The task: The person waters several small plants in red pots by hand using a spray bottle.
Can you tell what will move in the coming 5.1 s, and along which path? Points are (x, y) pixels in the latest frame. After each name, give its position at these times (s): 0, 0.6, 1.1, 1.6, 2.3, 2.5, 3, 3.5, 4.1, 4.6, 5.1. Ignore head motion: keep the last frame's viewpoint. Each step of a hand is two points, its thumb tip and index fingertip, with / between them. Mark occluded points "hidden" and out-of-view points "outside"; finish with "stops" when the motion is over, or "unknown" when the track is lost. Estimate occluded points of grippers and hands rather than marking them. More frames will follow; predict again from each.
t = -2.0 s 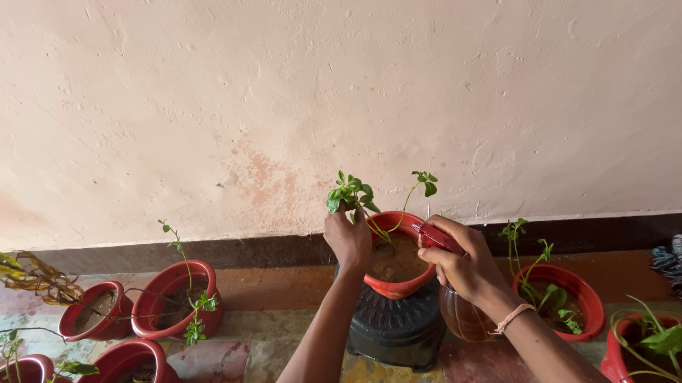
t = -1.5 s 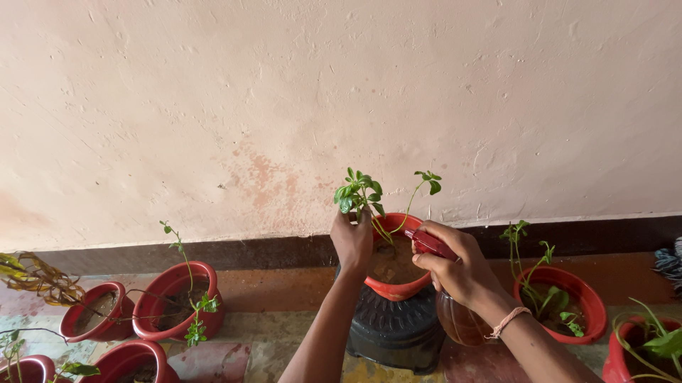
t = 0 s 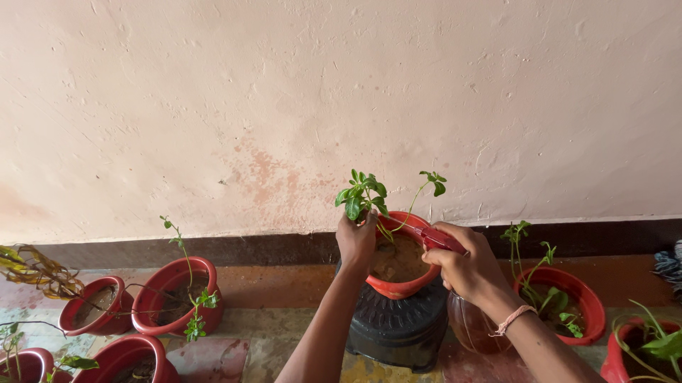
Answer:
amber spray bottle with red nozzle: (469, 295) (468, 295) (470, 295) (464, 289) (457, 283) (460, 285) (462, 284) (465, 282) (456, 283) (454, 287) (449, 287)
left hand: (373, 211)/(367, 211) (375, 212)/(369, 215) (374, 215)/(370, 218) (372, 205)/(361, 202) (374, 201)/(353, 187) (378, 198)/(357, 176) (380, 198)/(359, 171) (373, 205)/(369, 179) (364, 206)/(355, 177) (359, 205)/(352, 178) (354, 206)/(349, 182)
right hand: (426, 250)/(428, 235) (426, 259)/(424, 236) (428, 257)/(427, 252) (426, 250)/(429, 252) (421, 247)/(424, 249) (423, 246)/(426, 249) (425, 247)/(427, 245) (430, 245)/(431, 245) (417, 246)/(420, 242) (417, 248)/(417, 249) (411, 249)/(415, 250)

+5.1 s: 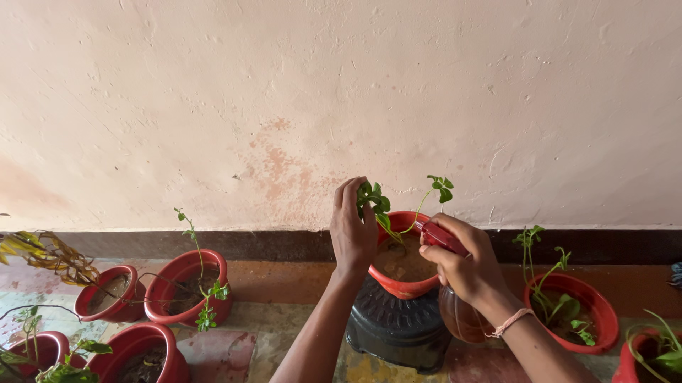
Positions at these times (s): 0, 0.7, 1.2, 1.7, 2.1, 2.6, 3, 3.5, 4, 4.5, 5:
amber spray bottle with red nozzle: (460, 287) (464, 288) (474, 295) (473, 294) (473, 295) (474, 297) (473, 298) (471, 297) (469, 295) (473, 296) (473, 299)
left hand: (365, 203)/(362, 179) (372, 210)/(364, 177) (386, 221)/(392, 193) (374, 220)/(400, 195) (394, 221)/(403, 197) (392, 244)/(395, 231) (387, 243)/(383, 228) (389, 234)/(384, 226) (387, 229)/(384, 224) (404, 233)/(395, 203) (414, 220)/(413, 215)
right hand: (423, 248)/(426, 249) (426, 250)/(427, 247) (432, 252)/(431, 251) (432, 252)/(433, 247) (434, 253)/(437, 253) (433, 256)/(434, 253) (431, 257)/(428, 250) (429, 258)/(426, 249) (431, 253)/(432, 253) (435, 254)/(437, 253) (435, 259)/(435, 256)

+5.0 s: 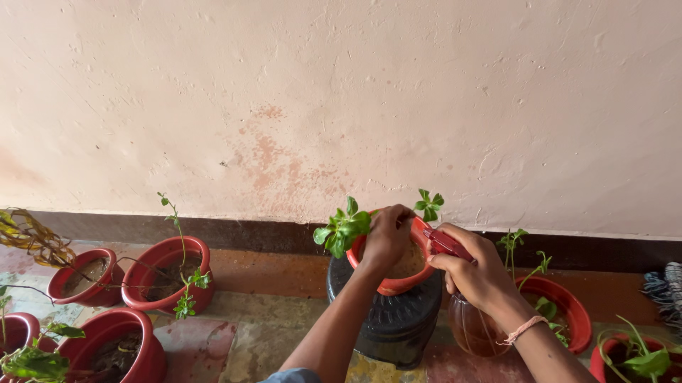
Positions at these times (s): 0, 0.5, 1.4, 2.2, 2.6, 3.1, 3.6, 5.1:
left hand: (411, 218)/(410, 213) (393, 208)/(399, 193) (396, 203)/(398, 186) (399, 203)/(401, 190) (398, 202)/(402, 191) (395, 198)/(393, 183) (397, 193)/(400, 190) (406, 196)/(404, 191)
right hand: (433, 257)/(433, 255) (438, 247)/(437, 239) (439, 248)/(440, 243) (442, 245)/(443, 243) (444, 244)/(444, 241) (443, 245)/(442, 239) (444, 244)/(444, 230) (446, 246)/(447, 223)

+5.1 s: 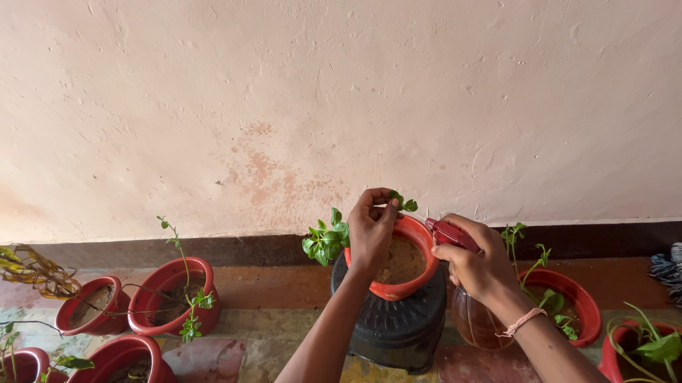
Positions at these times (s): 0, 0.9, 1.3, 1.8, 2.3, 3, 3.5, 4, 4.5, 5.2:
left hand: (395, 200)/(393, 196) (393, 207)/(389, 191) (394, 208)/(387, 187) stops
right hand: (438, 247)/(437, 224) (436, 249)/(437, 223) (435, 245)/(436, 239) (433, 247)/(436, 245) (431, 247)/(434, 246) (433, 247)/(436, 247) (432, 249)/(435, 247) (436, 246)/(437, 246) stops

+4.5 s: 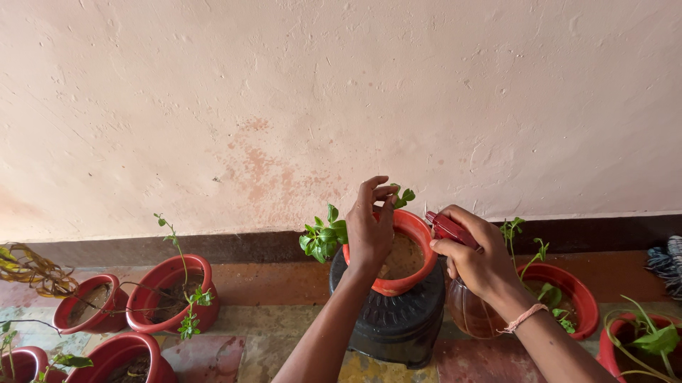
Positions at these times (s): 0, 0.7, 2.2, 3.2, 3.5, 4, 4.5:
amber spray bottle with red nozzle: (469, 283) (469, 283) (475, 286) (497, 294) (505, 296) (508, 295) (459, 284)
red pot with two-stemmed leafy plant: (391, 252) (391, 252) (391, 252) (396, 255) (396, 254) (399, 257) (376, 255)
left hand: (391, 198)/(385, 179) (387, 200)/(384, 180) (417, 211)/(388, 186) (435, 289)/(426, 272) (390, 290)/(406, 279) (394, 260)/(382, 240) (387, 227)/(364, 208)
right hand: (434, 242)/(436, 237) (435, 241)/(435, 237) (440, 243)/(437, 223) (455, 251)/(450, 240) (463, 254)/(456, 239) (467, 252)/(462, 233) (424, 246)/(422, 237)

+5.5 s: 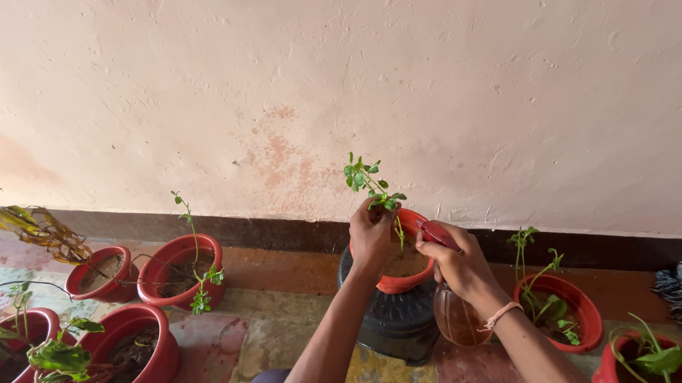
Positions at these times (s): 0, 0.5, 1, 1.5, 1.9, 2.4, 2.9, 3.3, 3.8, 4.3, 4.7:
amber spray bottle with red nozzle: (456, 288) (449, 285) (443, 281) (445, 281) (445, 284) stops
left hand: (393, 205)/(393, 205) (384, 207)/(386, 199) (384, 206)/(385, 196) (382, 207)/(381, 198) (384, 206)/(378, 200) (376, 208)/(374, 197) (378, 207)/(375, 193) (381, 210)/(377, 189) (382, 209)/(382, 192) (379, 205)/(380, 191) (379, 213)/(377, 190)
right hand: (421, 242)/(421, 247) (417, 245)/(413, 247) (414, 238)/(414, 247) (414, 239)/(414, 245) (413, 242)/(413, 249) (412, 245)/(413, 250) (415, 242)/(416, 252) (412, 250)/(411, 240) (409, 250)/(408, 237) (415, 248)/(416, 244) (415, 249)/(416, 244)

